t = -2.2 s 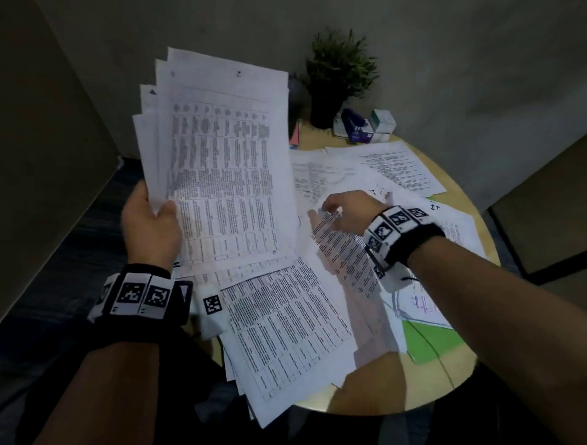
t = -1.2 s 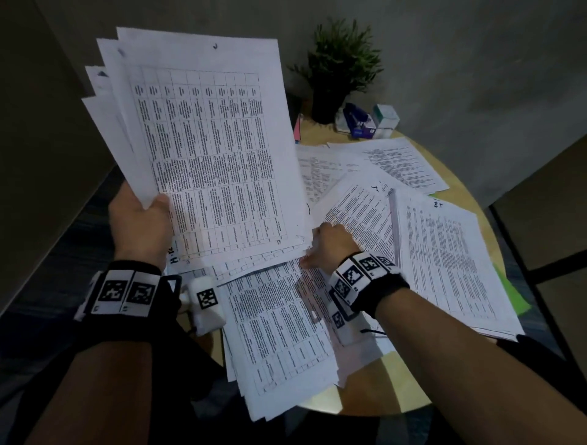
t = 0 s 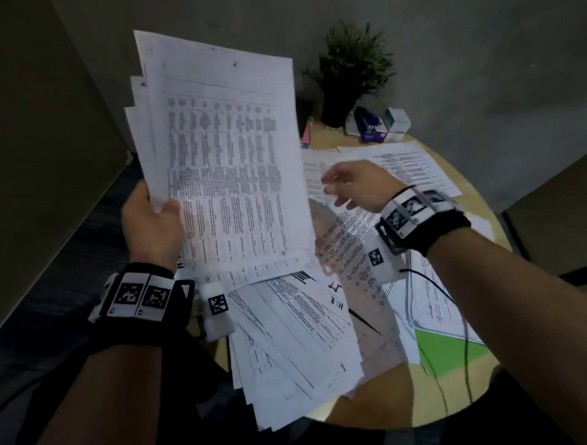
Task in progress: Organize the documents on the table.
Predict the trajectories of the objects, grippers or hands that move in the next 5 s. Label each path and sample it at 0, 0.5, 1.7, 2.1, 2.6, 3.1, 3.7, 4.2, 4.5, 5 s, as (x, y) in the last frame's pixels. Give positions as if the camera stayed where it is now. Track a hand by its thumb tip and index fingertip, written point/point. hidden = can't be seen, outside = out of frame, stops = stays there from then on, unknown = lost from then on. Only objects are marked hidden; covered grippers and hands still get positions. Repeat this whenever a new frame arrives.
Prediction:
stack of printed sheets marked IT: (225, 165) (211, 161) (399, 178) (483, 242) (544, 264) (506, 282) (504, 243) (517, 282) (509, 281) (526, 284)
left hand: (172, 201)/(171, 177) (165, 199)/(159, 172) (266, 189)/(269, 156) (321, 204)/(307, 167) (331, 222)/(308, 183) (313, 218)/(321, 197) (362, 245)/(357, 226) (429, 268)/(406, 244) (386, 253)/(372, 229) (313, 260)/(299, 240)
right hand: (327, 188)/(321, 184) (333, 244)/(314, 216) (438, 157)/(433, 178) (472, 209)/(483, 193) (468, 232)/(487, 210) (458, 235)/(469, 215) (484, 271)/(486, 263) (503, 288)/(509, 290) (499, 275)/(509, 269) (406, 277)/(403, 272)

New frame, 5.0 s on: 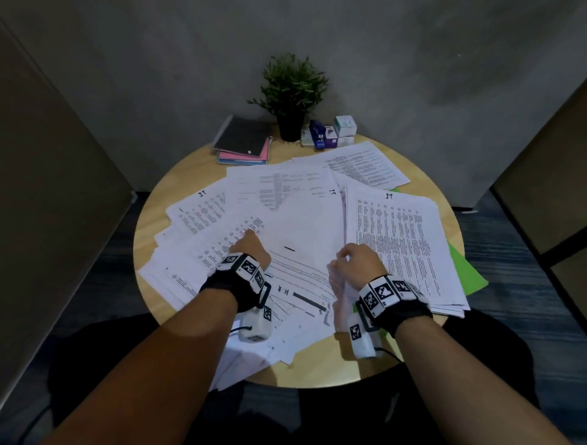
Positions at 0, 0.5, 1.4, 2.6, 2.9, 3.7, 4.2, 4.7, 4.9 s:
stack of printed sheets marked HR: (289, 271) (258, 224) (199, 246) (238, 205) (221, 218) (186, 216) (190, 216) (193, 220) (174, 223)
printed table sheet: hidden hidden hidden hidden hidden (273, 248) (275, 243) (292, 224) (303, 174)
left hand: (264, 256)/(253, 242) (231, 194)/(238, 196) (147, 236)/(149, 218) (181, 196)/(197, 207) (178, 218)/(182, 210) (137, 234)/(141, 220) (143, 233)/(146, 217) (146, 233)/(144, 215) (143, 234)/(107, 187)
right hand: (337, 259)/(340, 256) (291, 198)/(283, 157) (282, 254)/(302, 232) (296, 208)/(292, 202) (271, 214)/(273, 221) (293, 249)/(299, 237) (303, 247)/(299, 241) (348, 217)/(335, 210) (365, 170)/(357, 167)

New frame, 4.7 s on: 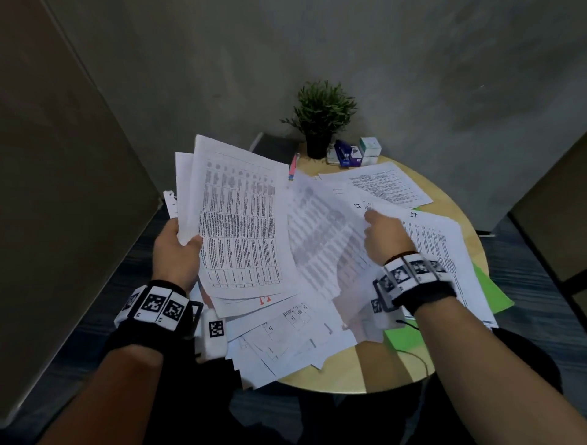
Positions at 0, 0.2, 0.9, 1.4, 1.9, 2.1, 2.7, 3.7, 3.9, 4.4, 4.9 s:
stack of printed sheets marked HR: (238, 225) (223, 226) (219, 225) (210, 232) (198, 231) (203, 225) (204, 233) (199, 237) (199, 238) (202, 214) (282, 166)
printed table sheet: (326, 234) (342, 188) hidden hidden hidden hidden hidden hidden hidden hidden hidden
lightly printed sheet marked IT: (320, 207) (320, 207) (320, 207) (307, 206) (308, 210) (274, 201) hidden hidden hidden hidden hidden
printed table sheet marked HR: hidden hidden hidden hidden hidden (322, 193) (322, 193) (299, 203) (299, 202) (252, 190) (289, 187)
left hand: (197, 234)/(196, 218) (195, 235)/(170, 190) (186, 243)/(168, 220) (180, 247)/(146, 211) (171, 244)/(175, 223) (185, 239)/(195, 226) (182, 249)/(184, 232) (178, 249)/(179, 231) (179, 249)/(177, 233) (188, 236)/(196, 201) (303, 229)/(288, 193)
right hand: (380, 231)/(367, 223) (401, 187)/(394, 184) (304, 245)/(319, 234) (301, 240)/(303, 232) (303, 241)/(301, 240) (289, 211)/(290, 221) (280, 227)/(282, 215) (266, 237)/(277, 230) (278, 224)/(280, 226) (267, 189)/(271, 200) (282, 187)/(281, 193)

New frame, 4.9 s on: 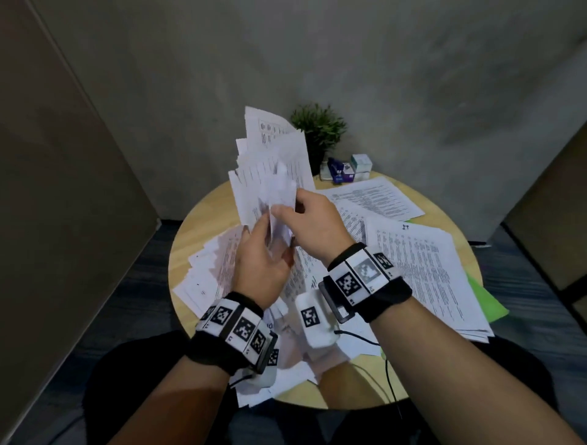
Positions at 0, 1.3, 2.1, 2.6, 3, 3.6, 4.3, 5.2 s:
stack of printed sheets marked HR: (273, 184) (293, 200) (294, 246) (297, 238) (372, 234) (412, 272) (417, 258) (417, 258)
stack of printed sheets marked ADMIN: hidden hidden hidden hidden (238, 281) (238, 281) (260, 285) (280, 239)
left hand: (296, 243)/(280, 209) (244, 224)/(221, 197) (242, 242)/(228, 226) (249, 261)/(247, 248) (322, 255)/(323, 233) (386, 283)/(370, 259) (249, 258)/(243, 247) (237, 252)/(234, 233)
right hand: (274, 203)/(273, 209) (346, 225)/(352, 206) (335, 245)/(343, 232) (339, 264)/(341, 245) (421, 249)/(421, 242) (448, 278)/(463, 277) (319, 264)/(326, 266) (309, 241)/(304, 228)

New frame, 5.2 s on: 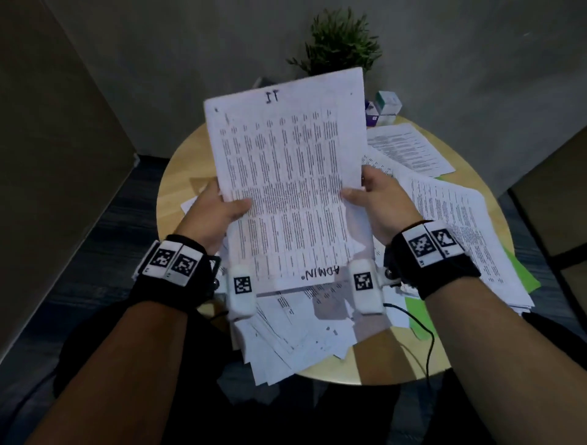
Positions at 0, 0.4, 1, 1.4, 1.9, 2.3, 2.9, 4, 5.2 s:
stack of printed sheets marked ADMIN: (292, 188) (258, 181) (254, 183) (266, 190) (222, 181) (225, 190) (261, 195) (227, 186) (247, 151)
left hand: (249, 202)/(244, 177) (213, 184)/(213, 157) (220, 182)/(217, 154) (221, 189)/(227, 161) (182, 175)/(189, 160) (181, 179)/(182, 153) (205, 181)/(209, 156) (177, 177)/(178, 160) (181, 139)/(195, 130)
right hand: (341, 194)/(335, 177) (336, 193)/(339, 196) (362, 186)/(359, 178) (328, 161)/(321, 159) (311, 211)/(323, 197) (299, 236)/(324, 206) (340, 142)/(341, 128) (321, 212)/(309, 197) (300, 101)/(314, 106)

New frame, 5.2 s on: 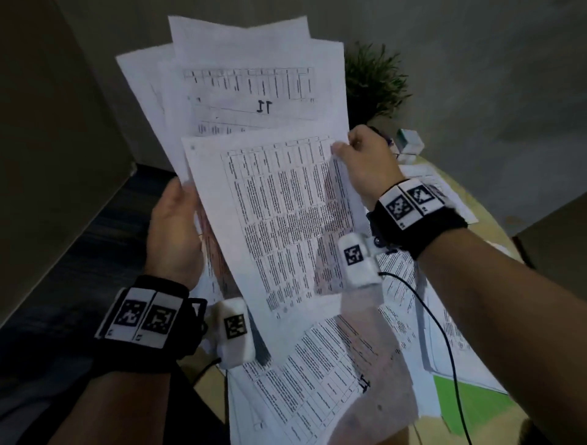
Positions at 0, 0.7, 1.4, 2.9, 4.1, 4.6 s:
stack of printed sheets marked ADMIN: (261, 184) (184, 182) (215, 184) (409, 224) (418, 312) (501, 274)
left hand: (195, 177)/(212, 166) (137, 207)/(112, 172) (163, 206)/(142, 170) (322, 257)/(322, 223) (331, 316)/(328, 284) (419, 305)/(422, 260)
right hand: (334, 141)/(351, 150) (299, 303)/(315, 262) (354, 227)/(353, 221) (481, 255)/(505, 236) (464, 339)/(479, 316) (564, 326)/(561, 309)

